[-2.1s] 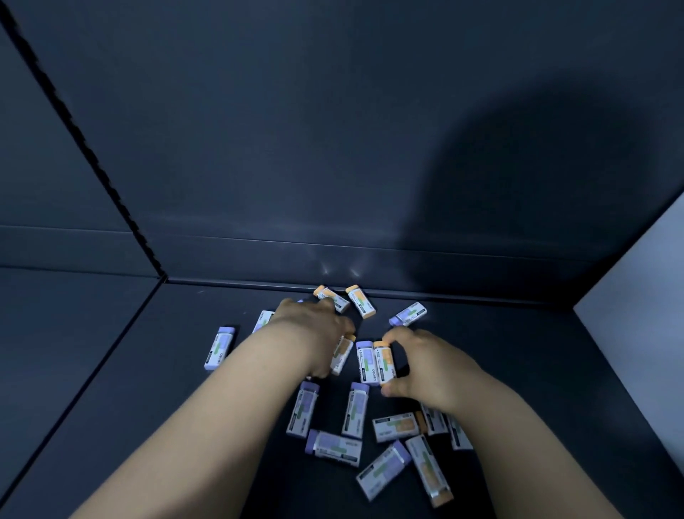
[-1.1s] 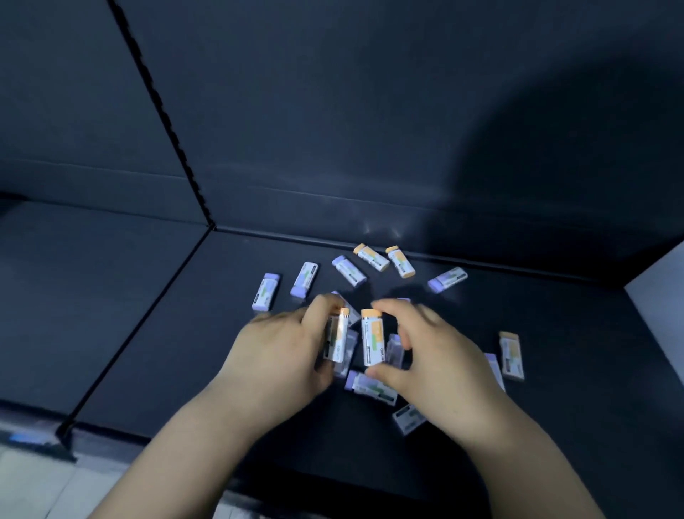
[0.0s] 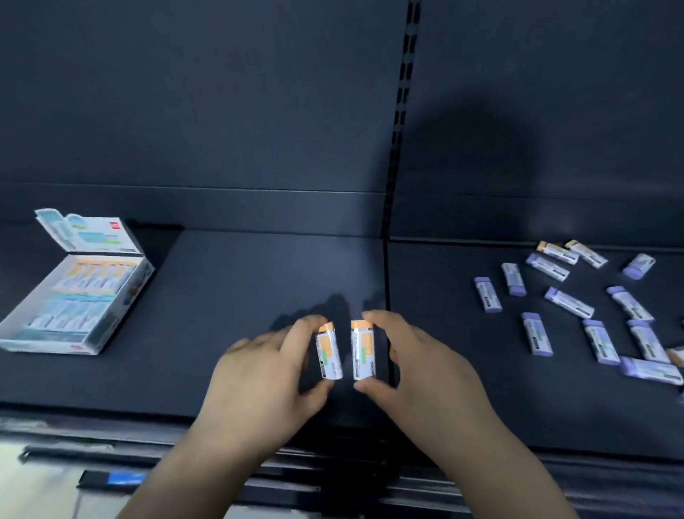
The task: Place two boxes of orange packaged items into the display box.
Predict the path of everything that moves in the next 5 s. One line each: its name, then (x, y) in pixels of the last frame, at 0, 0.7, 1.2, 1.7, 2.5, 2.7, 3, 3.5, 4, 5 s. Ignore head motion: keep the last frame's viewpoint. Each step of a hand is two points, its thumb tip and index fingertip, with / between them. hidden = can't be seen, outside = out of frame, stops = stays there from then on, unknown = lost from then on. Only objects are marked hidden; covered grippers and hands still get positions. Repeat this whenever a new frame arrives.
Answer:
orange-capped eraser: (328, 351) (197, 325) (47, 295) (17, 292) (23, 298) (20, 298) outside (8, 300) (0, 298) outside
orange-capped eraser: (363, 350) (258, 321) (119, 294) (119, 274) (148, 278) (148, 277) (131, 275) stops
left hand: (323, 402)/(316, 332) (210, 363)/(205, 303) (65, 338)/(67, 278) (33, 336)/(35, 279) (16, 355)/(51, 298) (13, 352)/(49, 298) (31, 309)/(50, 273) (36, 312)/(53, 287) (37, 307)/(55, 276) (129, 343)/(157, 312)
right hand: (348, 373)/(354, 301) (230, 347)/(234, 277) (71, 314)/(84, 250) (73, 288)/(91, 235) (117, 280)/(125, 257) (120, 282)/(127, 265) (92, 280)/(104, 272) (22, 312)/(48, 292) (23, 304)/(52, 280) (160, 326)/(182, 293)

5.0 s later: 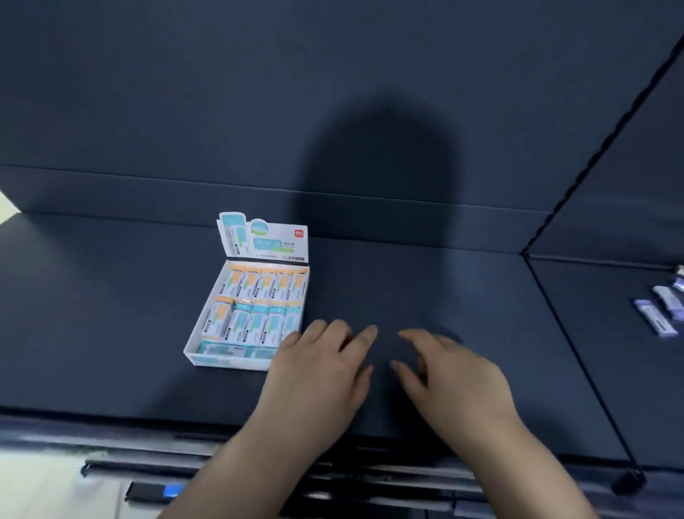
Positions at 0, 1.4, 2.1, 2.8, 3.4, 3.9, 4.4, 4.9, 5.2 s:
orange-capped eraser: hidden outside outside outside outside outside outside outside (663, 352)
left hand: (367, 366)/(366, 330) outside outside outside outside/(675, 259) outside outside outside (669, 395)/(655, 330)
right hand: (388, 347)/(392, 311) outside outside outside outside outside outside outside outside

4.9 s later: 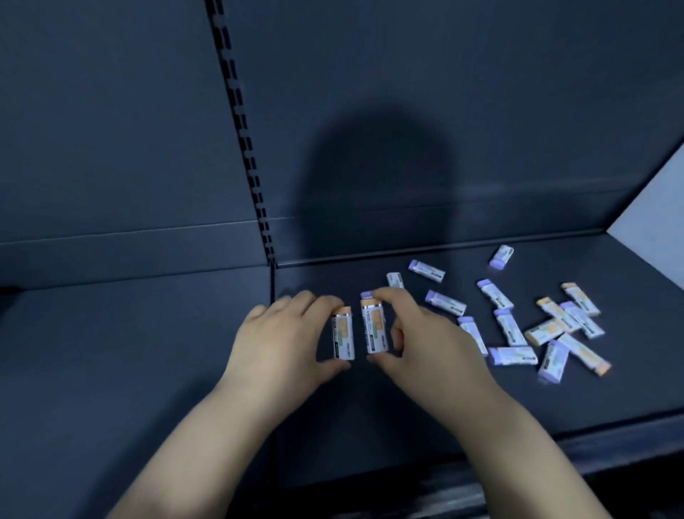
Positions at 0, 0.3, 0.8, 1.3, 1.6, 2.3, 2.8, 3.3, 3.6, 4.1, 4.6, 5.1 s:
orange-capped eraser: (343, 333) (318, 357) (231, 417) outside outside outside outside outside outside outside outside outside
orange-capped eraser: (374, 325) (354, 359) (258, 391) outside outside outside outside outside outside outside outside outside
left hand: (359, 357)/(351, 293) (319, 404)/(308, 335) (231, 482)/(211, 401) outside outside outside outside outside outside outside outside outside
right hand: (368, 336)/(368, 282) (348, 374)/(346, 311) (253, 417)/(240, 348) outside outside outside outside outside outside outside outside outside

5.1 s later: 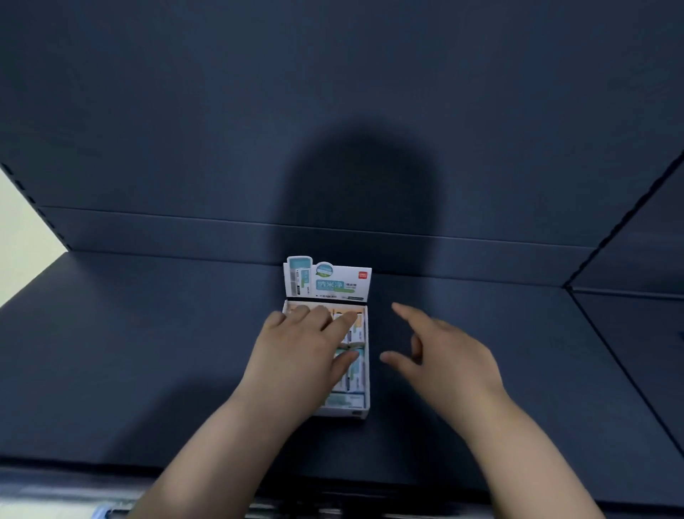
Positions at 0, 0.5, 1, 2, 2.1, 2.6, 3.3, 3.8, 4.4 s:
left hand: (353, 350)/(343, 322) (432, 414)/(412, 379) (425, 453)/(418, 371) outside outside outside outside outside outside
right hand: (379, 341)/(390, 287) (434, 392)/(441, 330) (447, 456)/(470, 372) outside outside outside outside outside outside

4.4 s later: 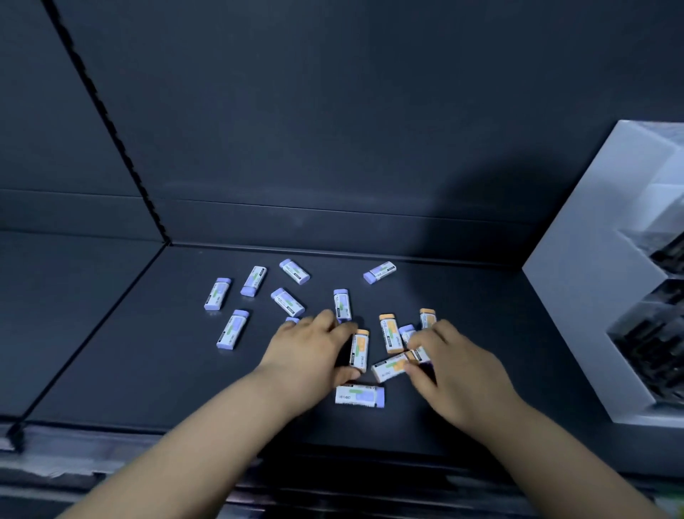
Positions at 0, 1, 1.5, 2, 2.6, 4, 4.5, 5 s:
orange-capped eraser: (359, 350) (358, 359) (360, 358) (326, 333) (66, 312) outside outside outside
orange-capped eraser: (393, 366) (397, 352) (396, 352) (357, 328) (80, 306) outside outside outside
left hand: (365, 359)/(362, 307) (369, 379)/(365, 325) (372, 380)/(368, 324) (335, 364)/(323, 307) (57, 349)/(55, 278) outside outside outside
right hand: (400, 360)/(402, 341) (393, 368)/(396, 326) (387, 369)/(390, 324) (340, 357)/(350, 299) (51, 333)/(68, 274) outside outside outside

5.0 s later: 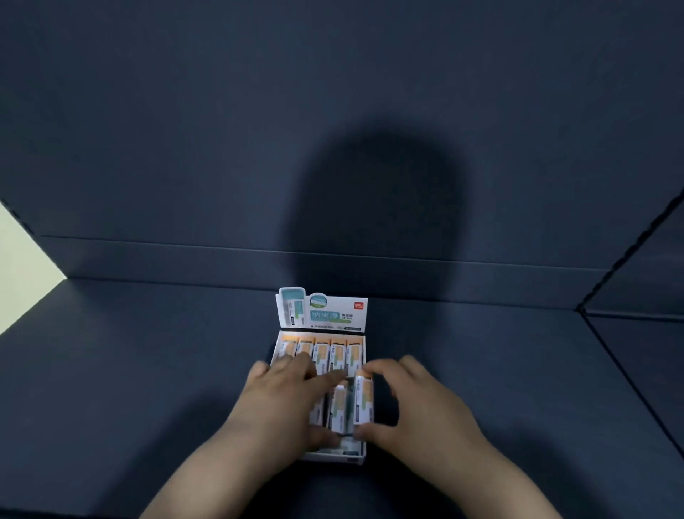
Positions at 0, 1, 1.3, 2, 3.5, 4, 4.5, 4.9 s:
left hand: (349, 421)/(353, 348) (325, 460)/(328, 416) (339, 421)/(346, 368) (264, 363)/(268, 327) outside outside outside outside
right hand: (346, 423)/(353, 358) (341, 418)/(341, 362) (343, 419)/(344, 371) (289, 373)/(330, 306) outside outside outside outside

